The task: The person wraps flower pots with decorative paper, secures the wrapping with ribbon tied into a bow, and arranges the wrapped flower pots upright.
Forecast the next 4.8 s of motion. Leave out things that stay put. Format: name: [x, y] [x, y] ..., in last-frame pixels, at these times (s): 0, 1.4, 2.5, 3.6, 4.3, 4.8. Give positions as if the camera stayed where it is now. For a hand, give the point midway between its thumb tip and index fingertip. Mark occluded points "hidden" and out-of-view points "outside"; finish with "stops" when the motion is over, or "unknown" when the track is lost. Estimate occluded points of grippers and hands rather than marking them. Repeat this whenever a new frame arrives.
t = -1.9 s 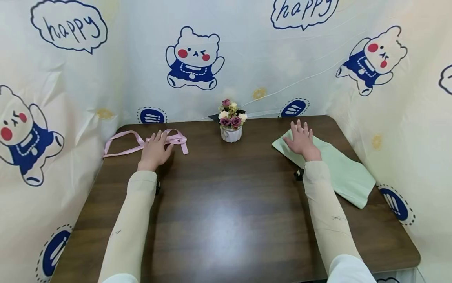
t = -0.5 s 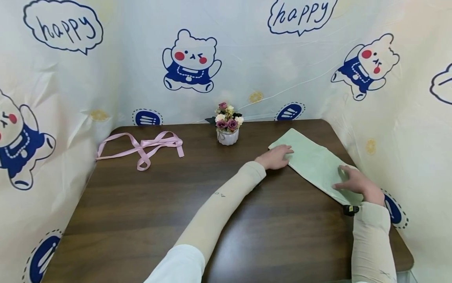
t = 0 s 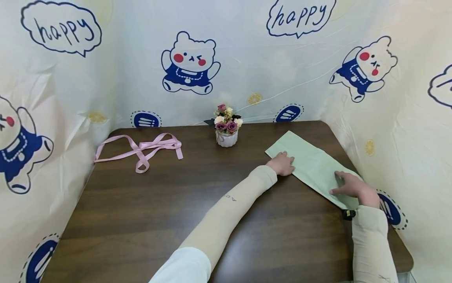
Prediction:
green and beige wrapping paper: [315, 167] [288, 175] [269, 182] [242, 190] [234, 191] [235, 190]
left hand: [288, 162] [269, 163] [248, 168] [224, 172] [219, 168] [219, 169]
right hand: [327, 183] [296, 203] [267, 206] [237, 217] [230, 220] [232, 207]

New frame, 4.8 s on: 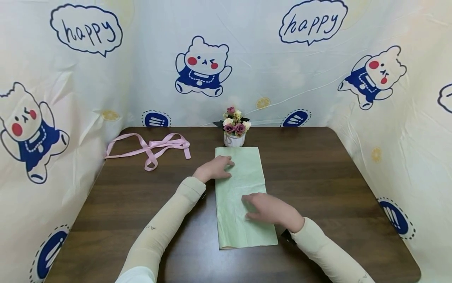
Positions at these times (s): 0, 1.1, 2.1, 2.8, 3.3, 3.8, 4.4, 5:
green and beige wrapping paper: [242, 191] [243, 191] [243, 191] [244, 193] [241, 194] [239, 195] [237, 197] [226, 197]
left hand: [226, 170] [227, 184] [229, 180] [229, 187] [234, 174] [229, 171] [215, 172] [190, 174]
right hand: [239, 208] [257, 182] [255, 179] [255, 179] [242, 173] [231, 171] [235, 189] [239, 191]

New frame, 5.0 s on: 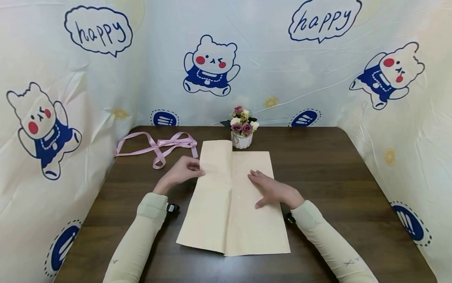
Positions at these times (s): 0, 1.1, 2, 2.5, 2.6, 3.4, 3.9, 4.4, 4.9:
green and beige wrapping paper: [232, 197] [240, 194] [243, 196] stops
left hand: [198, 173] [187, 168] [204, 187] [204, 187] [204, 188] [210, 199] [214, 215] [214, 218] [213, 219]
right hand: [246, 191] [260, 186] unknown

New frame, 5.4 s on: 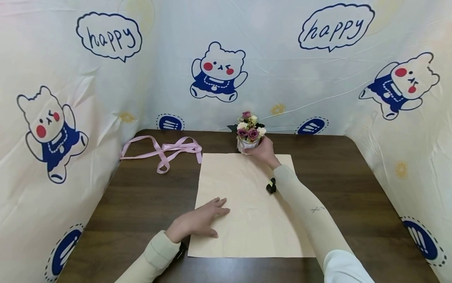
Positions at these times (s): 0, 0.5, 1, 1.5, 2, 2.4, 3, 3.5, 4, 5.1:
green and beige wrapping paper: [251, 200] [253, 196] [255, 190] [257, 186] stops
white pot of flowers: [248, 135] [253, 131] [253, 130] [252, 135] [246, 142] [241, 147] [232, 156] [229, 160] [228, 165] [229, 170]
left hand: [217, 224] [219, 218] [221, 212] [223, 206] [224, 205] [223, 208] [222, 209] [223, 211] [223, 213] unknown
right hand: [242, 142] [247, 139] [248, 139] [248, 144] [245, 150] [243, 154] [237, 161] [234, 164] [233, 169] [233, 172]

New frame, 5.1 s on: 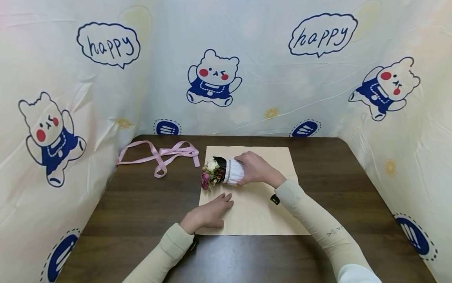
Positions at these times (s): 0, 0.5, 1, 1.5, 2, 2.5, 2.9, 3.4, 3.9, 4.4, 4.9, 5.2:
white pot of flowers: [225, 171] [222, 174] [223, 173] [224, 172] [225, 173] [233, 172] [234, 173] [235, 173] [236, 174] [233, 173] stops
right hand: [229, 174] [227, 174] [228, 174] [227, 173] [228, 173] [255, 158] [280, 167] [291, 179] [289, 182] [286, 176] [281, 173] [280, 169]

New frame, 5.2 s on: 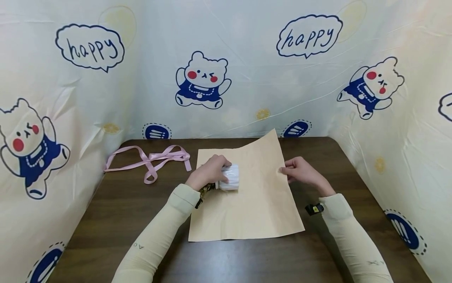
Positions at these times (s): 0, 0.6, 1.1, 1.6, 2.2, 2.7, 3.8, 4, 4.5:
green and beige wrapping paper: [244, 190] [244, 191] [243, 191] [241, 192] [237, 192] [234, 192] [227, 191] [226, 190] [223, 190]
white pot of flowers: [220, 178] [220, 179] [220, 179] [219, 179] [217, 180] [201, 186] stops
left hand: [224, 176] [224, 175] [225, 175] [224, 174] [224, 177] [216, 161] [208, 175] [205, 175] [199, 179]
right hand: [272, 171] [263, 163] [252, 158] [237, 156] [224, 154] [220, 152] [207, 156] [206, 157] [206, 160]

